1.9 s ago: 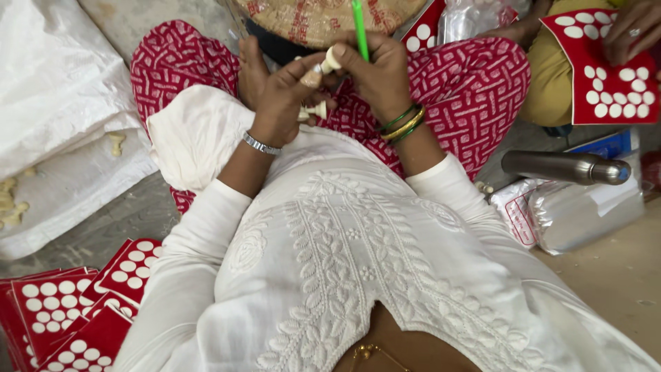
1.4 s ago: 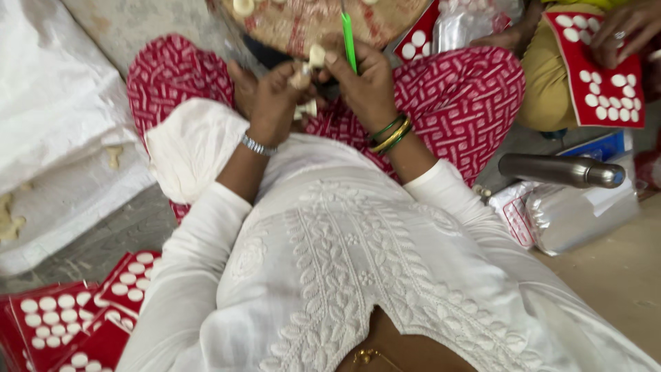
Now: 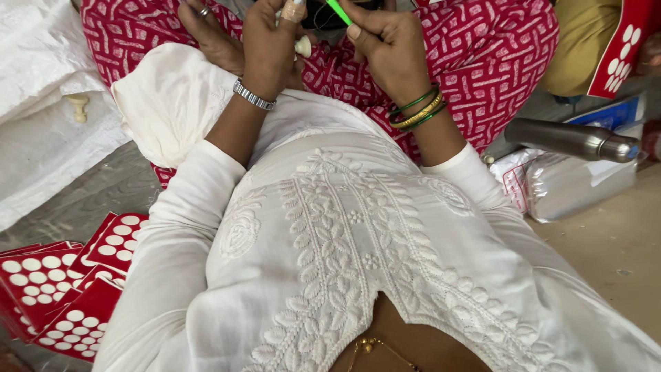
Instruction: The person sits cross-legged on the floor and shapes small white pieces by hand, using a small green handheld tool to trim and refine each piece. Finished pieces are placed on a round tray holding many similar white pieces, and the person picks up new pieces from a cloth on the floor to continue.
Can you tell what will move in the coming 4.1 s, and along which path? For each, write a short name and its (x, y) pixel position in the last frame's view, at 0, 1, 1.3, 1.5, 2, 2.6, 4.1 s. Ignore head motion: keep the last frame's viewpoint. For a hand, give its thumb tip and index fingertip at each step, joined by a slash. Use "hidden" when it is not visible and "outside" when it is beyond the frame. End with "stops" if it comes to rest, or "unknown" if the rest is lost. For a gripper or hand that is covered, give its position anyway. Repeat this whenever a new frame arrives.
green handheld cutter: (340, 12) (338, 21) (337, 27) (336, 25) (330, 22) (336, 25) outside
small white chess piece: (302, 46) (296, 53) (298, 56) (296, 57) (294, 53) (292, 58) (301, 68)
left hand: outside/(304, 11) (296, 4)/(298, 18) (297, 9)/(298, 20) (296, 10)/(296, 22) (293, 3)/(292, 21) (290, 10)/(291, 21) (309, 26)/(312, 26)
right hand: (349, 27)/(341, 0) (345, 31)/(338, 8) (344, 38)/(337, 15) (343, 38)/(337, 15) (338, 34)/(329, 11) (338, 35)/(330, 12) (332, 11)/(323, 13)

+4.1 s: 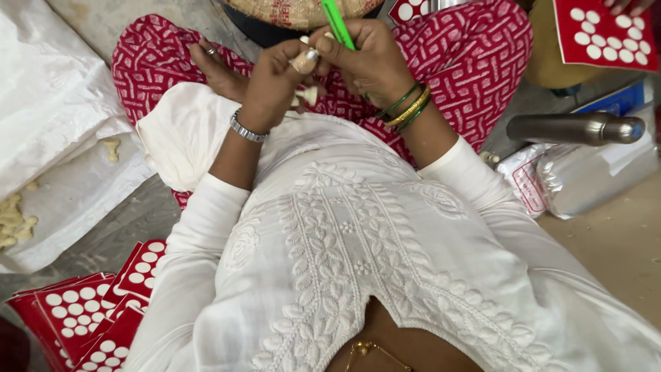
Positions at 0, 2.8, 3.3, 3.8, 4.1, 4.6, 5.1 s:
green handheld cutter: (340, 27) hidden (339, 45) (341, 48) hidden hidden hidden
small white chess piece: (307, 96) (302, 77) (299, 79) (301, 79) (289, 70) (282, 74) (277, 76)
left hand: (311, 56)/(315, 57) (301, 35)/(309, 43) (295, 41)/(303, 50) (299, 43)/(301, 58) (286, 40)/(289, 52) (280, 39)/(276, 41) (277, 39)/(277, 45)
right hand: (329, 40)/(321, 43) (344, 19)/(341, 25) (344, 48)/(337, 51) (344, 47)/(360, 67) (338, 39)/(349, 46) (330, 46)/(331, 61) (329, 51)/(333, 61)

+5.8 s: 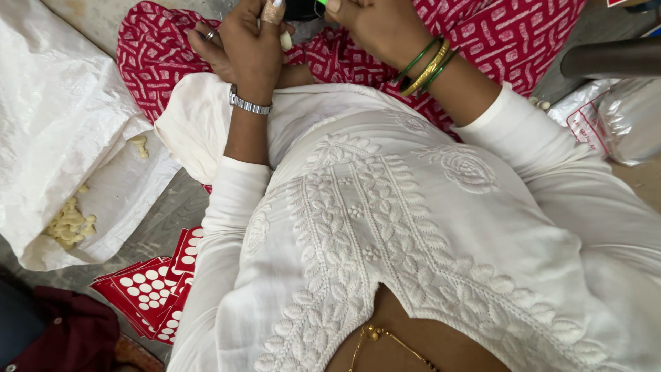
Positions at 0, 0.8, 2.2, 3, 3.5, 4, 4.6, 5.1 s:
green handheld cutter: (323, 2) outside outside (335, 5) (321, 19) outside outside outside
small white chess piece: hidden hidden hidden (311, 35) (312, 49) (309, 24) (336, 12) (330, 7)
small white chess piece: (286, 41) (286, 42) (310, 54) (289, 55) (297, 58) (294, 59) hidden hidden
left hand: outside/(282, 9) outside/(283, 6) (312, 20)/(315, 11) (293, 27)/(298, 2) (298, 25)/outside (298, 27)/outside (323, 23)/(324, 6) (323, 13)/(331, 13)
right hand: (332, 3)/(338, 18) (331, 3)/(344, 14) (346, 21)/(341, 9) unknown

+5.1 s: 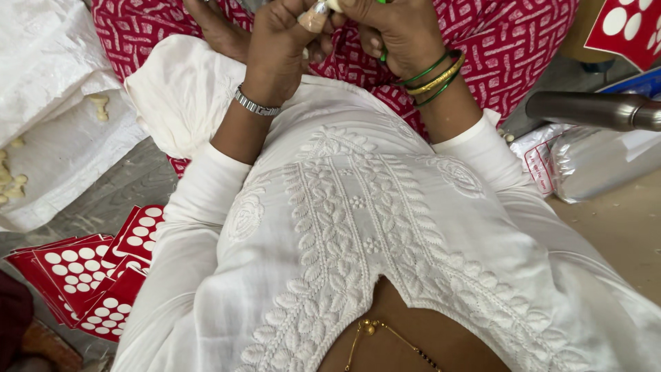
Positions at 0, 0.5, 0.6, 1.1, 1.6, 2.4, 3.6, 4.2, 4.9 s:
green handheld cutter: (382, 8) (380, 3) (373, 2) outside (348, 3) hidden hidden outside outside
small white chess piece: (329, 5) outside outside outside hidden hidden hidden hidden (338, 31)
left hand: (321, 9)/(329, 12) outside outside outside/(305, 1) (306, 0)/(305, 9) outside/(296, 5) outside outside (325, 28)/(331, 35)
right hand: outside/(345, 4) outside/(354, 3) outside/(355, 7) (354, 7)/(345, 4) (354, 11)/(361, 28) outside/(370, 32) outside/(367, 33) outside/(367, 23) (344, 28)/(341, 20)

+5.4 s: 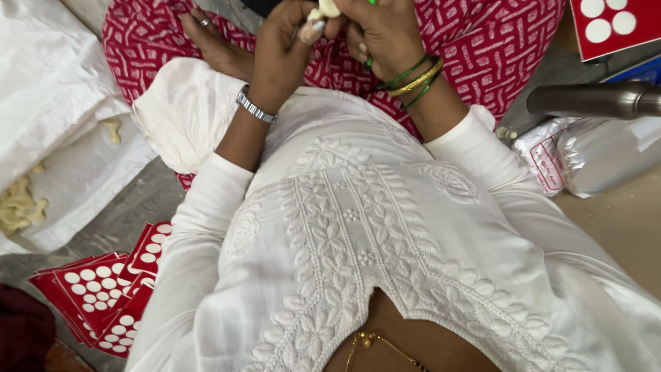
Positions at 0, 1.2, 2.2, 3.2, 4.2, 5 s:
green handheld cutter: (371, 8) (333, 16) hidden outside (353, 4) outside
small white chess piece: (324, 10) (293, 13) (282, 10) (330, 31) (317, 16) (308, 13)
left hand: (319, 24)/(320, 17) (296, 16)/(297, 28) (285, 11)/(288, 28) (320, 42)/(322, 47) (311, 30)/(310, 24) (306, 30)/(295, 11)
right hand: outside/(333, 5) (343, 18)/(362, 44) (337, 16)/(350, 23) (337, 8)/(336, 22) (336, 13)/(312, 9) (321, 1)/(306, 7)

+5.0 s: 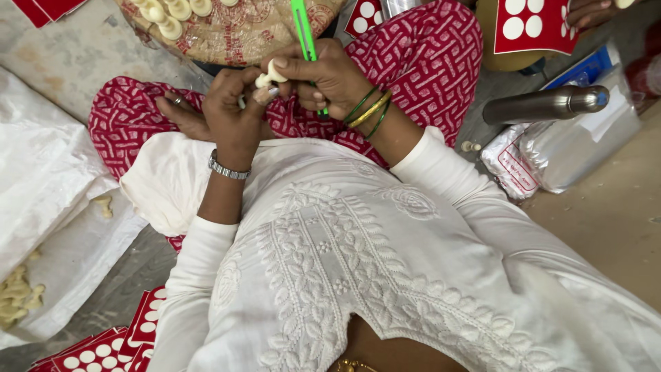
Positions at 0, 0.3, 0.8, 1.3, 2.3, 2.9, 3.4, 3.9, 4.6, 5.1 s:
green handheld cutter: (307, 43) (301, 39) (304, 55) (296, 65) (302, 29) (312, 39) (321, 48) (326, 33) (329, 38) (301, 62)
small white chess piece: (272, 73) (282, 87) hidden hidden hidden hidden hidden hidden hidden hidden
small white chess piece: hidden hidden hidden hidden hidden (259, 77) (273, 70) (288, 63) (296, 61) hidden
left hand: (273, 88)/(261, 73) (277, 101)/(279, 100) (260, 69)/(259, 71) (265, 71)/(263, 79) (279, 43)/(275, 40) (242, 64)/(250, 54) (261, 58)/(259, 64) (280, 72)/(282, 53) (285, 76)/(287, 60) (257, 72)/(254, 66)
right hand: (280, 63)/(269, 70) (291, 77)/(275, 83) (306, 54)/(320, 67) (305, 69)/(307, 70) (287, 35)/(287, 29) unknown

